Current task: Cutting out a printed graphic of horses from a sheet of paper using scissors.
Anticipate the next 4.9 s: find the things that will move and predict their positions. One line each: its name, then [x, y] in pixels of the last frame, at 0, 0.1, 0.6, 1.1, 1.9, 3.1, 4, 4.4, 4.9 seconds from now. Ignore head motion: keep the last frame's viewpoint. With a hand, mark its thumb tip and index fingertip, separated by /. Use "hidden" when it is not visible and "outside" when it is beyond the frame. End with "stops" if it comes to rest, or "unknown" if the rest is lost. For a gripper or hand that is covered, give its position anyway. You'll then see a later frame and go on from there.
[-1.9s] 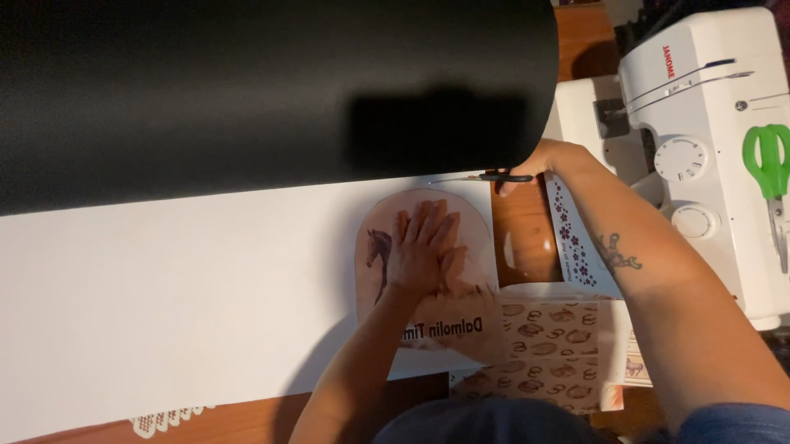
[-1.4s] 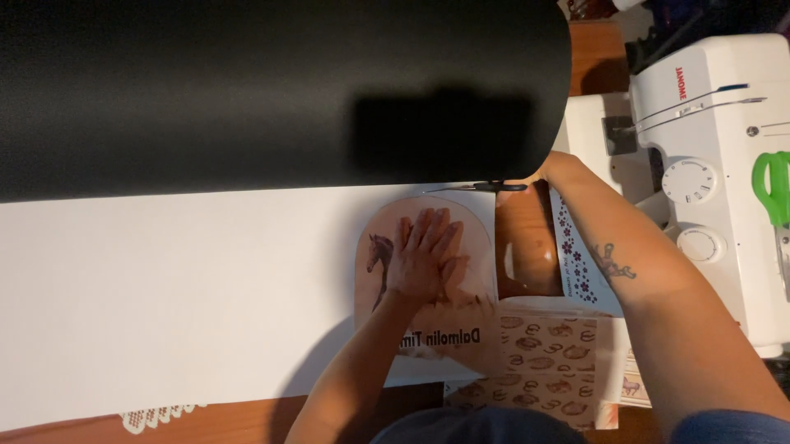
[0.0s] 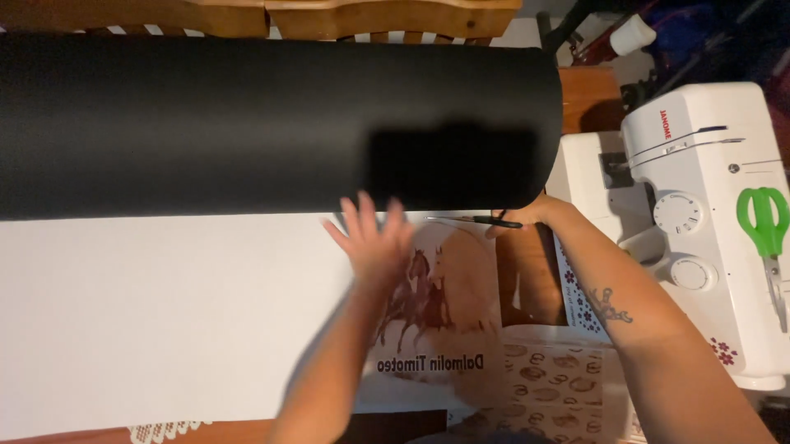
black-handled scissors: [481, 220] [481, 219] [482, 219] [477, 220] [461, 216] [431, 219] [398, 220] [388, 220] [390, 216]
left hand: [408, 222]/[395, 199] [395, 189]/[384, 159] [398, 146]/[385, 103] [427, 233]/[423, 216] [447, 269]/[449, 238] [454, 270]/[457, 249] [457, 276]/[460, 255] [458, 278]/[461, 255] [379, 289]/[341, 278]
right hand: [486, 242]/[500, 232] [488, 240]/[500, 232] [489, 239]/[503, 231] [482, 242]/[499, 231] [473, 234]/[479, 230] [446, 228]/[453, 227] [409, 234]/[422, 231] [397, 237]/[411, 230] [398, 233]/[411, 224]

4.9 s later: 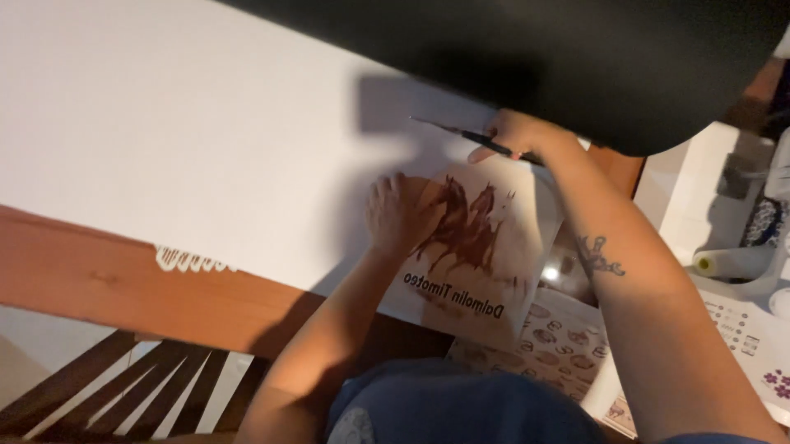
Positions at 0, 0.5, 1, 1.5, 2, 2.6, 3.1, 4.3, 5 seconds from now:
black-handled scissors: [474, 137] [473, 138] [473, 137] [474, 137] [473, 137] [464, 134] [446, 126] [400, 112] [398, 108]
arched horse print cutout: [469, 244] [429, 239] [363, 202] [359, 201] [352, 209] stops
left hand: [436, 208]/[402, 182] [392, 206]/[379, 207] [299, 182]/[295, 182] [301, 178]/[296, 172] [354, 176]/[339, 173] [391, 202]/[387, 168] stops
right hand: [476, 158]/[492, 153] [472, 165]/[490, 156] [472, 166]/[497, 157] [476, 166]/[499, 157] [470, 164]/[494, 154] [460, 157]/[482, 152] [443, 152]/[468, 148] [412, 119]/[426, 137] [397, 126]/[411, 126]

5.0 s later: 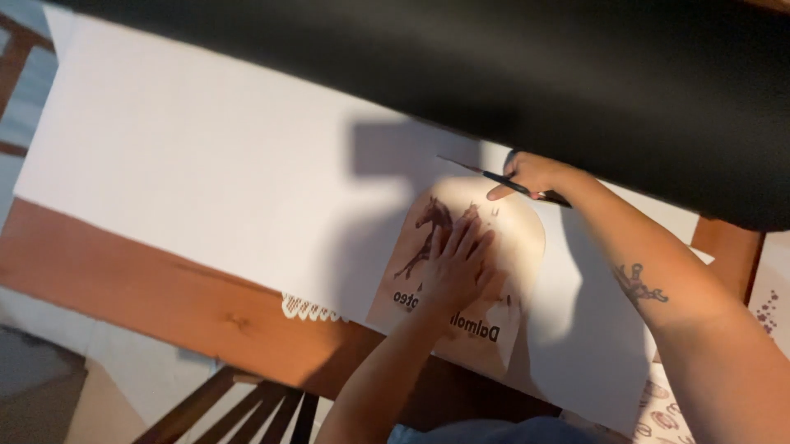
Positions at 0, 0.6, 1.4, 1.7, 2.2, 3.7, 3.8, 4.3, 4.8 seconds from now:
black-handled scissors: [496, 178] [490, 169] [491, 171] [492, 172] [493, 172] [466, 166] [454, 161] [439, 154] [428, 150]
arched horse print cutout: [462, 271] [455, 256] [369, 221] [367, 222] [364, 221] [361, 232] stops
left hand: [491, 264]/[493, 233] [398, 241]/[390, 243] [313, 202]/[308, 198] [311, 201]/[308, 196] [310, 201]/[304, 194] [403, 233]/[394, 198] stops
right hand: [496, 194]/[508, 193] [486, 193]/[507, 188] [488, 199]/[512, 192] [490, 199]/[514, 192] [489, 198]/[512, 193] [465, 189]/[486, 184] [453, 182]/[476, 181] [434, 178]/[459, 177] [424, 170]/[447, 169]

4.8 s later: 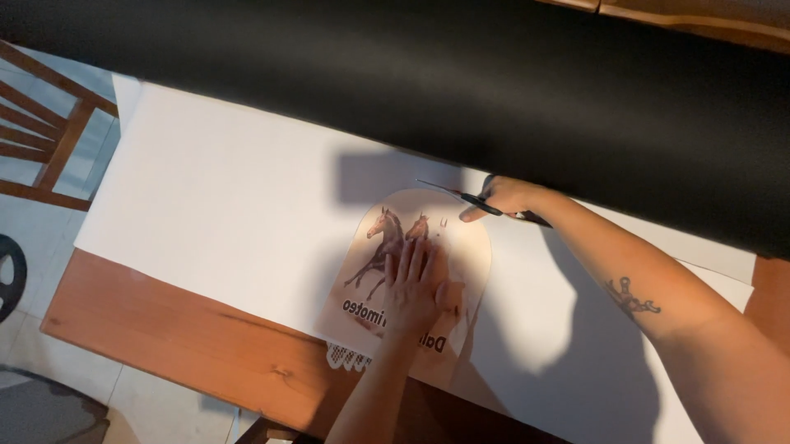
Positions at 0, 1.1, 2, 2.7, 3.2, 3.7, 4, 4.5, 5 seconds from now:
black-handled scissors: [470, 199] [448, 191] [502, 270] outside outside outside outside outside outside
wooden chair with curved top rail: [272, 434] [272, 434] [272, 434] [272, 434] outside outside outside outside outside
left hand: [447, 281]/[437, 248] [447, 279]/[438, 246] [452, 279]/[438, 250] outside outside outside outside outside [291, 382]/[297, 366]
right hand: [468, 217]/[489, 216] [445, 212]/[465, 207] [530, 300]/[541, 287] outside outside outside outside outside outside

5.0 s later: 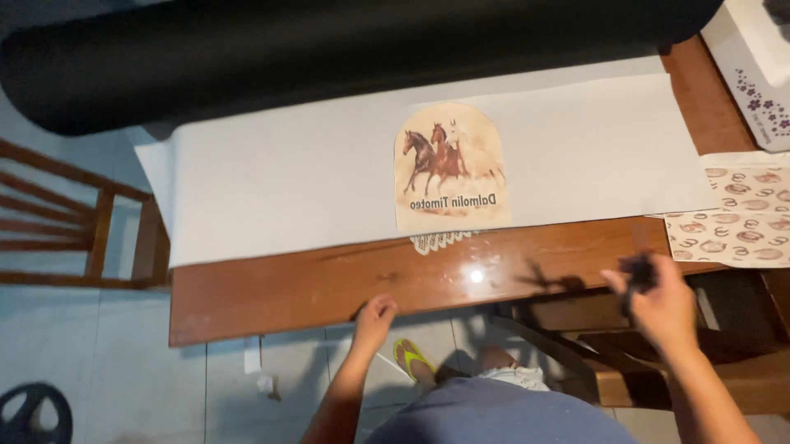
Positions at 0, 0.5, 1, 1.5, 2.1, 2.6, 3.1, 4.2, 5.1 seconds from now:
black-handled scissors: [639, 271] [502, 170] [517, 171] [489, 167] [486, 167] [536, 108] [535, 86] [497, 88] [477, 95]
left hand: [395, 305]/[392, 296] [394, 193]/[381, 196] [413, 201]/[407, 203] [391, 195]/[383, 197] [391, 197]/[382, 196] [457, 143]/[449, 123] stops
right hand: [608, 276]/[635, 258] [511, 191]/[519, 180] [528, 190]/[535, 179] [502, 188]/[506, 179] [500, 189]/[505, 181] [556, 120]/[568, 115] [543, 100]/[560, 94] [503, 104]/[524, 94] [485, 111]/[503, 102]

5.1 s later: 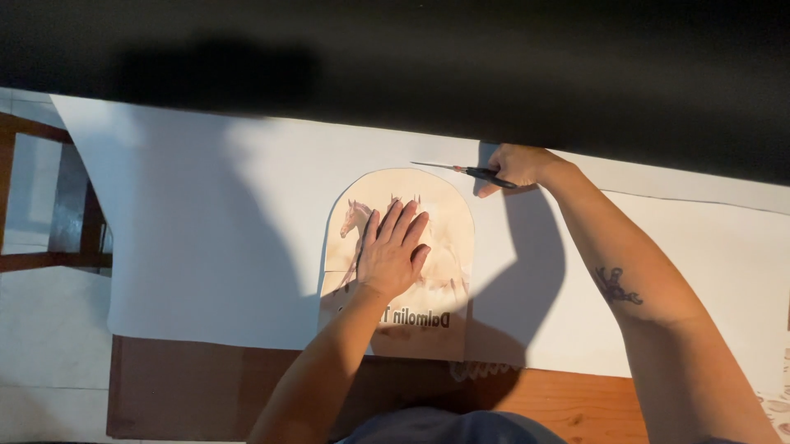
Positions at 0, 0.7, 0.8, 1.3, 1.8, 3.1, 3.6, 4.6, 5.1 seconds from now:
black-handled scissors: [472, 171] [444, 168] [443, 167] [421, 165] [399, 162] [352, 157] [340, 157] [306, 151] [312, 150]
right hand: [476, 202]/[503, 190] [443, 198]/[474, 184] [446, 197]/[476, 183] [423, 194]/[459, 179] [402, 193]/[438, 176] [353, 189]/[392, 172] [341, 188]/[378, 169] [314, 183]/[347, 163] [332, 165]/[349, 156]

